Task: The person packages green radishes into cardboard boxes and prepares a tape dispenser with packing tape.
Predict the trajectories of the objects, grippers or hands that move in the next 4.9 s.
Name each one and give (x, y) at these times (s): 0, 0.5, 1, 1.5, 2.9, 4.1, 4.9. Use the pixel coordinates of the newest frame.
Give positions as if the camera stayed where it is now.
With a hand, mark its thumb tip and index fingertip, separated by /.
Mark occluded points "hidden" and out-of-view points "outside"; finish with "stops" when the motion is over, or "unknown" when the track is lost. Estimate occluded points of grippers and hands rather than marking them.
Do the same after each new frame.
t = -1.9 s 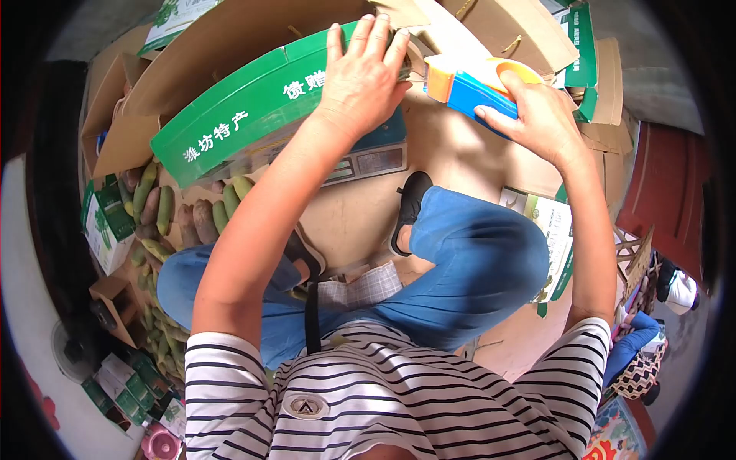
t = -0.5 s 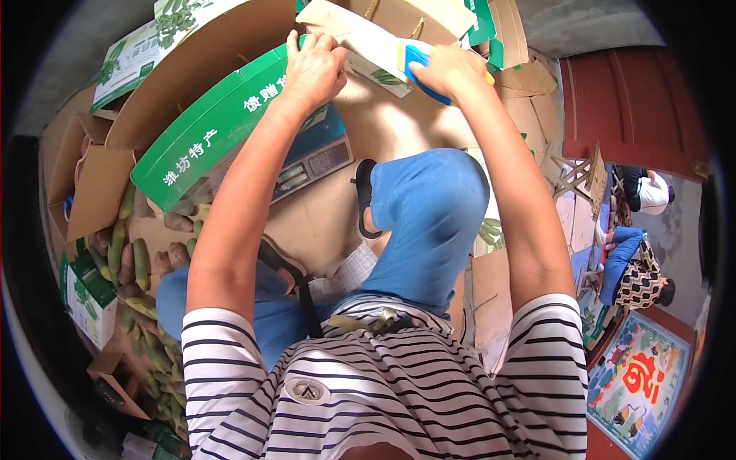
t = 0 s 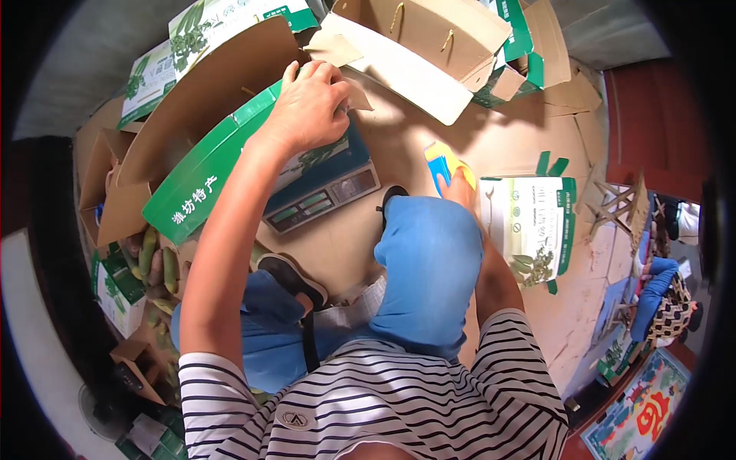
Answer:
blue and yellow tape dispenser: (449, 168) (440, 187) stops
green and white cardboard radish box: (236, 132) (262, 115) (261, 115) (263, 117) (264, 122) (274, 123) (256, 125)
left hand: (335, 113)/(333, 103) (332, 97)/(334, 93) (333, 100)/(337, 93) (338, 97)/(331, 93) (328, 110)/(340, 107) (325, 118)/(319, 112) (324, 113)/(326, 99)
right hand: (437, 176)/(458, 173) (381, 130)/(370, 124) (359, 90)/(348, 96) (342, 108)/(340, 108) (333, 112)/(329, 114) (357, 93)/(342, 103) (340, 118)/(345, 112)

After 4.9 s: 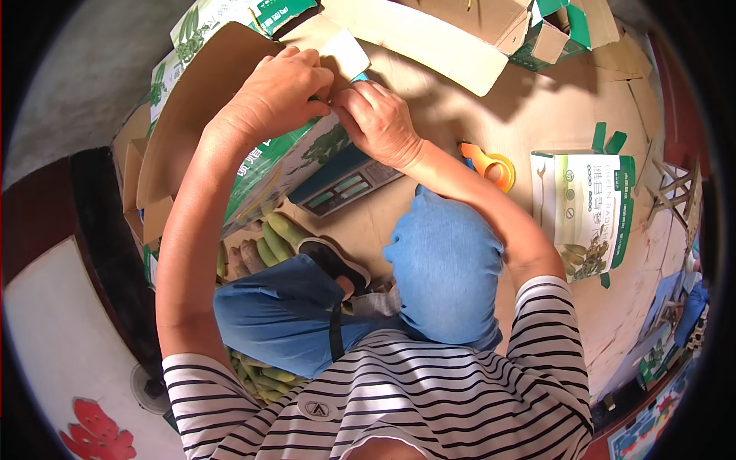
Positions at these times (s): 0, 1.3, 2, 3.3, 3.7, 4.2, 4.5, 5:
green and white cardboard radish box: (244, 136) (209, 185) (182, 229) (182, 241) (185, 236) (190, 226) (187, 227) (183, 230)
left hand: (318, 107)/(317, 90) (186, 260)/(173, 250) (209, 255)/(204, 253) (205, 251)/(197, 251) (204, 254)/(202, 251) (212, 249)/(212, 247) (218, 253)/(203, 249) (209, 259)/(202, 257)
right hand: (340, 108)/(342, 101) (320, 110)/(321, 97) (191, 249)/(183, 242) (184, 265)/(180, 257) (186, 262)/(194, 250) (189, 253)/(200, 243) (184, 251)/(195, 241) (183, 257)/(192, 247)

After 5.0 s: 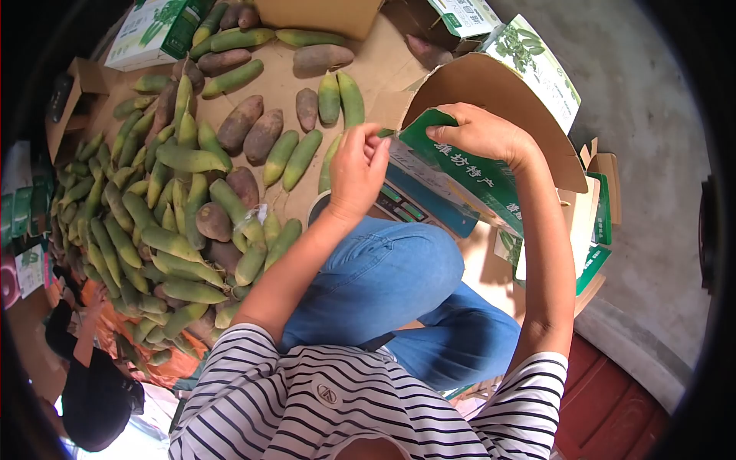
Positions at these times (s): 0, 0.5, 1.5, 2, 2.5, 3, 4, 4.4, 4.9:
green and white cardboard radish box: (477, 144) (483, 144) (502, 152) (506, 156) (498, 150) (506, 151) stops
left hand: (385, 142)/(378, 126) (410, 134)/(407, 128) (405, 131)/(418, 126) (424, 146)/(421, 132) (418, 137)/(419, 122) (440, 156)/(473, 130) (435, 146)/(458, 138) (437, 150)/(452, 135) (441, 151)/(457, 140)
right hand: (431, 132)/(423, 130) (463, 147)/(466, 133) (459, 181)/(444, 163) (478, 166)/(503, 147) (502, 178)/(528, 163) (520, 185)/(553, 157) (527, 228)/(536, 206) (474, 176)/(483, 150) (510, 213)/(518, 187)

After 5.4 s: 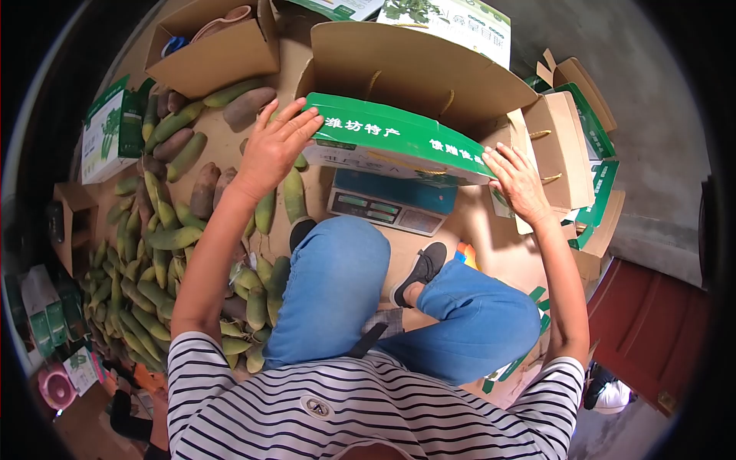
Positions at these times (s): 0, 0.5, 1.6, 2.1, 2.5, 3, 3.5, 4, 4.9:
green and white cardboard radish box: (408, 113) (408, 111) (406, 112) (406, 109) (407, 113) (411, 137) (411, 129) stops
left hand: (302, 141)/(322, 118) (425, 162)/(438, 146) (313, 137)/(331, 114) (285, 143)/(325, 120) (325, 89)/(307, 52) (311, 194)/(319, 181) (353, 215)/(379, 162) (432, 230)/(466, 191) (461, 204)/(479, 187)
right hand: (492, 182)/(486, 154) (493, 184)/(484, 156) (478, 181)/(476, 151) (492, 186)/(489, 155) (503, 118)/(499, 113) (494, 230)/(496, 227) (501, 216)/(506, 197) (521, 208)/(519, 200) (509, 197)/(511, 187)

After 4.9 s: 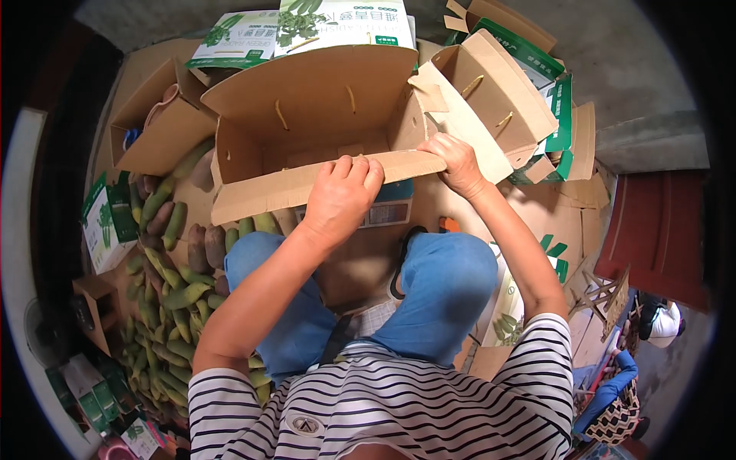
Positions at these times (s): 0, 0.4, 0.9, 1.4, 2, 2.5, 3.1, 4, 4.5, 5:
green and white cardboard radish box: (320, 136) (320, 135) (319, 136) (327, 135) (327, 135) (327, 135) (316, 131) (367, 110) (552, 206) (595, 312)
left hand: (363, 186)/(373, 164) (365, 189)/(374, 168) (366, 185)/(372, 152) (479, 291)/(494, 275) (472, 309)/(496, 304) (486, 321)/(508, 315) (282, 170)/(295, 158) (270, 118)/(290, 98) (448, 177)/(492, 153) (514, 197)/(550, 185)
right hand: (431, 157)/(425, 148) (429, 156)/(427, 149) (460, 152)/(457, 145) (553, 285)/(490, 232) (493, 315)/(486, 303) (502, 319)/(503, 314) (472, 298)/(474, 285) (478, 281)/(480, 269) (560, 249)/(564, 234) (628, 334)/(629, 334)

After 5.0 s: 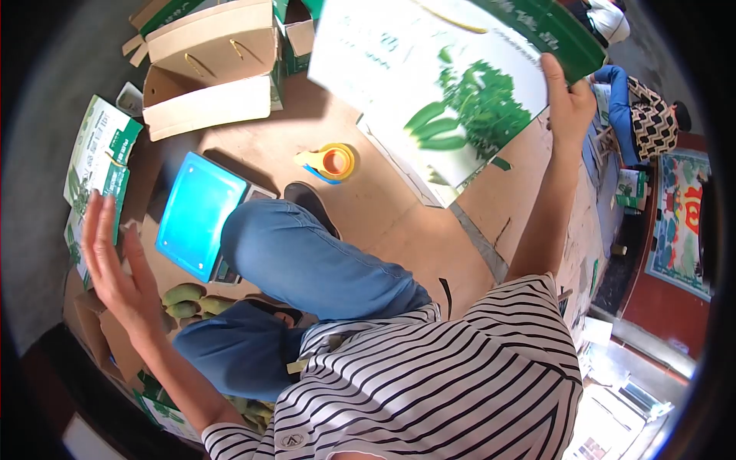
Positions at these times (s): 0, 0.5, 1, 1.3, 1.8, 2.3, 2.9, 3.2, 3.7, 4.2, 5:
blue and yellow tape dispenser: (328, 162) (328, 162) (328, 162) (328, 162) (328, 162) (328, 162) (328, 162) (328, 162) (326, 162) (312, 154) (194, 221)
green and white cardboard radish box: (449, 86) (464, 92) (401, 117) stops
green and white cardboard radish box: (213, 69) (213, 69) (213, 69) (203, 72) (219, 85) (145, 221) (213, 240) (225, 235) (225, 233) (210, 232) (210, 232)
left hand: (123, 227)/(109, 195) (189, 250)/(182, 228) (200, 256)/(190, 237) (190, 264)/(179, 248) (174, 253)/(160, 239) (78, 294)/(79, 282) (147, 283)/(153, 277) (158, 283)/(163, 279) (158, 279)/(165, 281) (141, 263)/(130, 266) (155, 263)/(158, 261)
right hand: (545, 57)/(550, 54) (543, 102)/(542, 101) (331, 86)/(317, 66) (261, 86)/(235, 77) outside (123, 91)/(120, 98) (197, 124)/(198, 118) (326, 158)/(336, 148) (325, 181)/(329, 165) (317, 167)/(318, 155) (172, 239)/(181, 222)

